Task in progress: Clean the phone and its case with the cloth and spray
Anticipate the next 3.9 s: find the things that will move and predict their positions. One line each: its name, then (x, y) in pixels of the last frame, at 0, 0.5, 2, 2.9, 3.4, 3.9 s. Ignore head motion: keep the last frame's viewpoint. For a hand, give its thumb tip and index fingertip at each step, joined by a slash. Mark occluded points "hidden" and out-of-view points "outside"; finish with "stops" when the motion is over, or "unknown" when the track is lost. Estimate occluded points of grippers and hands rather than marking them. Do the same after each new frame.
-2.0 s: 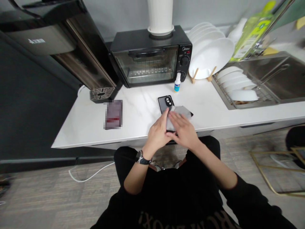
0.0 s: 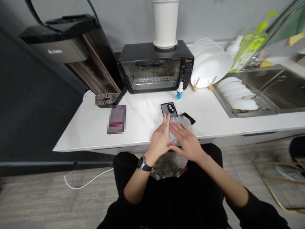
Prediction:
grey cleaning cloth: (180, 125) (178, 129) (176, 130) (182, 121) (187, 120) (187, 121)
black smartphone: (186, 122) (184, 123) (184, 124) (177, 131) (176, 130) (174, 127)
left hand: (175, 138)/(169, 115) (176, 137)/(169, 114) (175, 137)/(169, 115) (177, 138)/(169, 114) (177, 138)/(167, 113) (176, 134)/(174, 121)
right hand: (170, 145)/(170, 125) (172, 146)/(169, 128) (169, 148)/(166, 130) (175, 134)/(174, 121) (180, 133)/(177, 120) (191, 124)/(182, 120)

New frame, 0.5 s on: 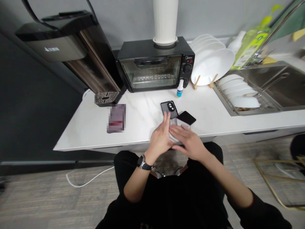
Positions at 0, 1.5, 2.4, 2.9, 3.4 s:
grey cleaning cloth: (178, 128) (176, 129) (182, 120) (187, 119) (187, 120)
black smartphone: (184, 122) (184, 123) (177, 130) (176, 129) (174, 126)
left hand: (176, 136)/(169, 113) (175, 136)/(169, 114) (177, 137)/(168, 113) (177, 137)/(167, 112) (176, 133)/(174, 120)
right hand: (172, 146)/(169, 127) (169, 147)/(166, 129) (175, 133)/(173, 120) (180, 132)/(177, 118) (191, 123)/(182, 119)

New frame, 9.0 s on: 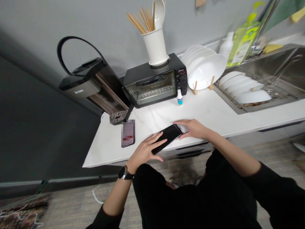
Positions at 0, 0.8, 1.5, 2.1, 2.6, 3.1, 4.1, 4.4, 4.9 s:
grey cleaning cloth: (183, 128) (192, 122) (175, 126) (172, 126) (168, 134) (171, 134) (178, 126) (181, 123) (182, 121)
black smartphone: (166, 137) (172, 135) (171, 134) (171, 134) (176, 128) (179, 128) (173, 132) stops
left hand: (164, 161)/(168, 140) (167, 148)/(173, 137) (172, 143)/(162, 123) (172, 142)/(160, 122) (168, 140)/(160, 123) (170, 141)/(161, 123) (171, 142)/(162, 124) stops
right hand: (178, 139)/(171, 123) (184, 122)/(181, 116) (176, 132)/(174, 123) (168, 144)/(169, 122) (164, 162)/(160, 135) (170, 152)/(165, 133) (167, 146)/(173, 126) (172, 137)/(175, 123) (172, 133)/(178, 120)

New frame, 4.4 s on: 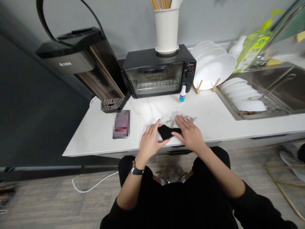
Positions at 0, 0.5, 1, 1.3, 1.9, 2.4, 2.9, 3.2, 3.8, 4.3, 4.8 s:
grey cleaning cloth: (181, 122) (182, 119) (180, 122) (184, 122) (173, 124) (180, 119) (182, 120) (186, 122) (166, 123) (180, 118) (176, 113)
black smartphone: (171, 132) (170, 130) (170, 131) (171, 131) (177, 126) (170, 131) (172, 130) (172, 129) (175, 123) (169, 127) (171, 124)
translucent black-edged phone case: hidden hidden hidden hidden hidden hidden hidden hidden (176, 123) (169, 126) (171, 124)
left hand: (168, 139)/(160, 119) (169, 140)/(160, 119) (168, 139)/(161, 119) (169, 140)/(161, 119) (166, 137)/(161, 119) (169, 139)/(161, 119) (169, 139)/(163, 121) (165, 132)/(165, 129) (165, 133)/(161, 128) stops
right hand: (170, 135)/(174, 120) (170, 131)/(178, 118) (166, 138)/(177, 121) (172, 134)/(178, 120) (160, 139)/(168, 123) (169, 130)/(176, 118) (181, 130)/(182, 118) (182, 126)/(181, 121) (166, 143)/(166, 123) (170, 140)/(181, 118) (166, 134)/(171, 116)

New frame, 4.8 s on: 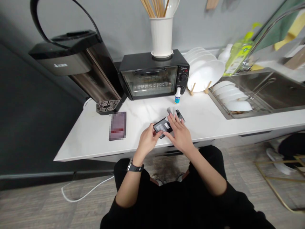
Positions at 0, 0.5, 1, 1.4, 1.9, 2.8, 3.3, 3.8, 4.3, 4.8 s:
grey cleaning cloth: (172, 114) (169, 122) (174, 129) (177, 119) (175, 135) (169, 122) (170, 140) (169, 134) (168, 138) (169, 143)
black smartphone: (167, 125) (166, 125) (163, 130) (161, 113) stops
left hand: (161, 132)/(157, 131) (161, 132)/(157, 129) (163, 145)/(167, 136) (164, 125)/(167, 119) (171, 138)/(173, 136) (159, 121)/(159, 123) (159, 145)/(161, 143) (158, 133)/(160, 127) (162, 150)/(163, 145) (161, 149)/(164, 145)
right hand: (162, 135)/(167, 117) (158, 144)/(165, 122) (171, 122)/(170, 126) (176, 120)/(175, 116) (178, 132)/(182, 133) (185, 115)/(189, 112) (182, 138)/(183, 137) (181, 128)/(177, 124) (180, 146)/(172, 143) (182, 146)/(175, 142)

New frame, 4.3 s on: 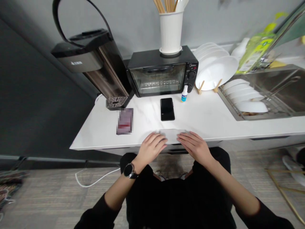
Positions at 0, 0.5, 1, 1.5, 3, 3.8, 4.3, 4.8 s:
grey cleaning cloth: (172, 135) (173, 140) (173, 145) (174, 146) (171, 135) (172, 131) (170, 128) (171, 130)
left hand: (165, 146)/(167, 141) (164, 145)/(167, 141) (164, 147)/(164, 149) (163, 148)/(162, 150) (164, 134)/(163, 133) (165, 131)/(162, 132) (160, 123)/(158, 122) (165, 147)/(169, 130)
right hand: (184, 144)/(175, 140) (186, 144)/(178, 140) (183, 144)/(180, 145) (186, 143)/(187, 144) (179, 131)/(180, 131) (183, 126)/(185, 121) (179, 121)/(180, 117) (179, 132)/(177, 127)

